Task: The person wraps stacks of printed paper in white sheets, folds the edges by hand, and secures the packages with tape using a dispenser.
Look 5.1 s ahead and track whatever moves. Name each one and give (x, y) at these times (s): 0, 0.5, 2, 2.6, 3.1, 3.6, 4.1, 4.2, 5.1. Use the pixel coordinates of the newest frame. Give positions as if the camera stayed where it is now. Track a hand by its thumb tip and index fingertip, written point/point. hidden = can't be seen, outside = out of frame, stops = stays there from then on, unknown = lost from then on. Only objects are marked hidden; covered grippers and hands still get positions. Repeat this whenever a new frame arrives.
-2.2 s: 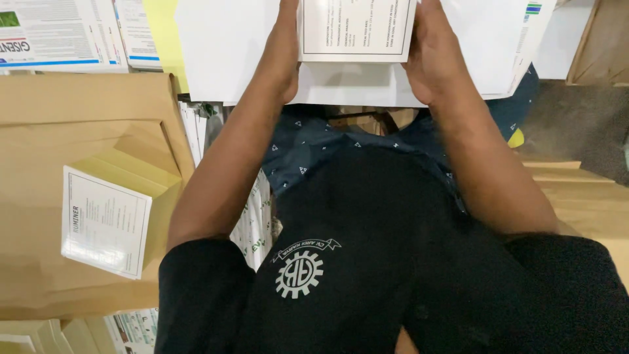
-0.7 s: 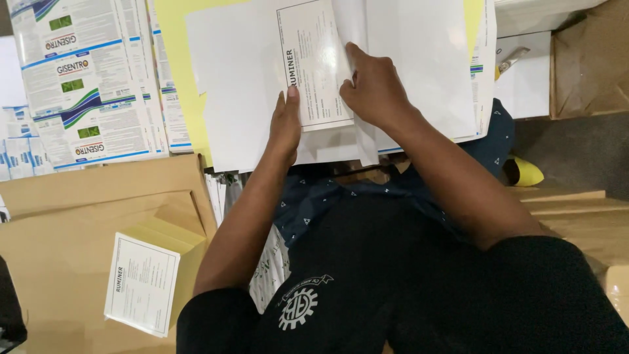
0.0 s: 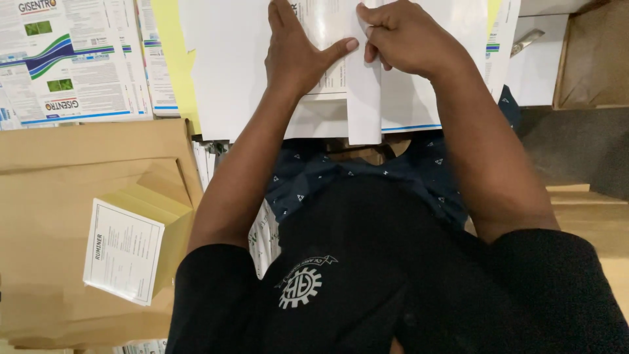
stack of printed RUMINER labels: (324, 34) (318, 23) outside (316, 4) (310, 22) (310, 22) hidden hidden hidden
white wrapping sheet: (339, 69) (342, 54) (347, 26) (339, 31) (278, 58) (275, 49) (324, 26) (327, 30) (331, 38)
left hand: (354, 45)/outside (351, 47)/(273, 0) (360, 52)/outside (350, 42)/outside (209, 59)/(176, 64) (242, 43)/(226, 55) (344, 40)/(332, 35) (335, 44)/(325, 38) (339, 62)/(351, 14)
right hand: (370, 29)/(359, 13) (357, 32)/outside outside (355, 18)/outside (353, 16)/outside (355, 16)/outside (355, 18)/outside (355, 22)/outside (379, 7)/(384, 8)

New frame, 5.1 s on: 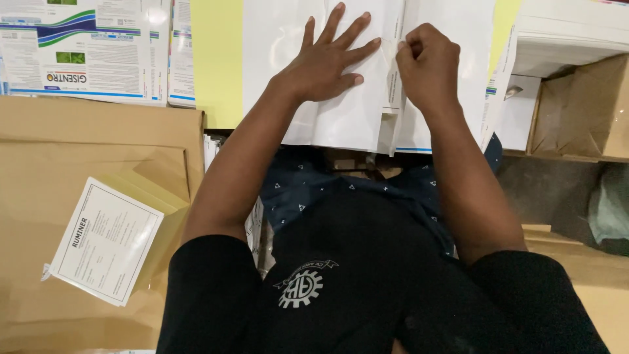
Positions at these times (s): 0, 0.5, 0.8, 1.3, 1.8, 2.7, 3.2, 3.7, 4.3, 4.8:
white wrapping sheet: (356, 61) (366, 60) (369, 62) (372, 63) (375, 74) (379, 54) (370, 68) (370, 69) (386, 60) (387, 71)
left hand: (359, 84)/(376, 43) (359, 71)/(375, 40) (358, 73)/(360, 19) (366, 77)/(321, 16) (354, 70)/(325, 26) (369, 66)/(325, 15) (377, 86)/(373, 38) (385, 86)/(372, 35) (395, 96)/(360, 51) (394, 92)/(354, 60)
right hand: (403, 42)/(408, 44) (395, 60)/(393, 50) (391, 51)/(424, 12) (413, 45)/(433, 12) (424, 68)/(418, 34) (407, 53)/(433, 17) (404, 55)/(407, 21) (388, 59)/(398, 19) (400, 54)/(423, 13) outside

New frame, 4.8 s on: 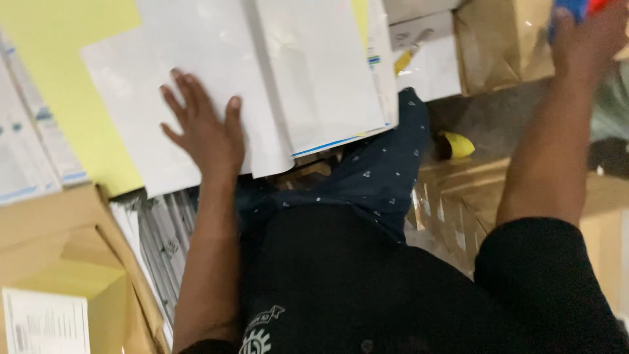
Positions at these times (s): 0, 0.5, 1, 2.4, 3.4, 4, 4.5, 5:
white wrapping sheet: (218, 74) (217, 96) (195, 94) (216, 93) (237, 92) (183, 113) (157, 100) (151, 108)
blue and red tape dispenser: (580, 12) (355, 57) (71, 115) (71, 149) (9, 344) (96, 309) (107, 150) (16, 311)
left hand: (233, 94)/(179, 74) (232, 103)/(188, 85) (230, 105)/(193, 94) (233, 97)/(196, 86) (266, 106)/(258, 67) (159, 120)/(121, 94) (156, 130)/(142, 114) (173, 125)/(151, 82)

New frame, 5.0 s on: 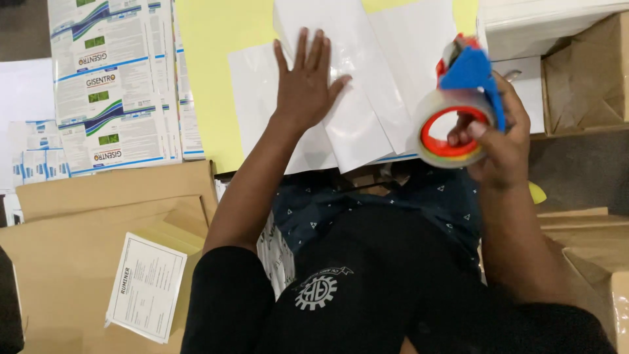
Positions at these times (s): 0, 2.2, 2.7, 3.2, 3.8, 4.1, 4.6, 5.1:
white wrapping sheet: (339, 74) (354, 94) (345, 94) (349, 96) (327, 81) (303, 90) (318, 101) (324, 103)
blue and red tape dispenser: (460, 106) (350, 142) (356, 145) (406, 165) (499, 102) (413, 21) (406, 48) (406, 48)
left hand: (358, 91)/(345, 51) (366, 73)/(359, 64) (371, 89)/(361, 62) (376, 102)/(371, 66) (330, 49)/(323, 8) (319, 109)/(293, 66) (291, 107)/(270, 95) (290, 97)/(267, 77)
right hand: (481, 122)/(480, 76) (370, 154)/(391, 116) (387, 144)/(403, 101) (400, 158)/(416, 146) (522, 128)/(514, 88) (427, 45)/(421, 11) (357, 92)/(347, 80) (368, 91)/(367, 70)

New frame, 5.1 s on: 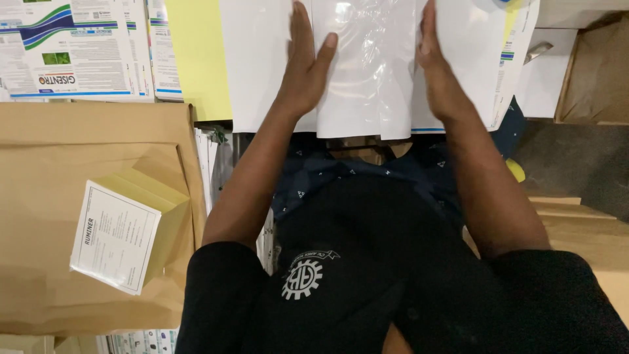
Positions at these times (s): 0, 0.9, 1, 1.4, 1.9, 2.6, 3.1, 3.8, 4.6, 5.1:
white wrapping sheet: (367, 49) (356, 62) (357, 62) (356, 60) (345, 70) (358, 69) (392, 66) (390, 65) (388, 66) (387, 72)
left hand: (328, 36)/(298, 3) (361, 95)/(345, 24) (359, 93)/(346, 23) (350, 91)/(345, 34) (320, 100)/(311, 110) (363, 121)/(348, 108) (395, 87)/(400, 39) (393, 85)/(399, 36) (393, 89)/(396, 34) (401, 100)/(397, 40)
right hand: (426, 42)/(424, 12) (362, 100)/(361, 27) (362, 97)/(365, 29) (369, 89)/(369, 33) (365, 96)/(374, 50) (372, 103)/(388, 49) (410, 87)/(422, 96) (404, 107)/(413, 120) (396, 111)/(406, 115) (371, 111)/(377, 110)

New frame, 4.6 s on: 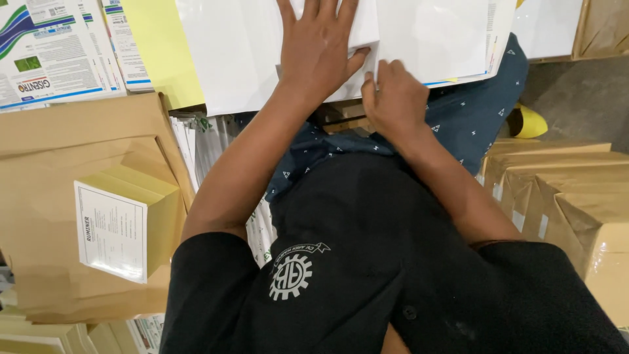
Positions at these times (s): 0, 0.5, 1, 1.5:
left hand: (363, 50)/outside (371, 63)/outside unknown
right hand: (367, 76)/(380, 79) (342, 78)/(349, 76) (359, 89)/(347, 66) (352, 110)/(338, 82)

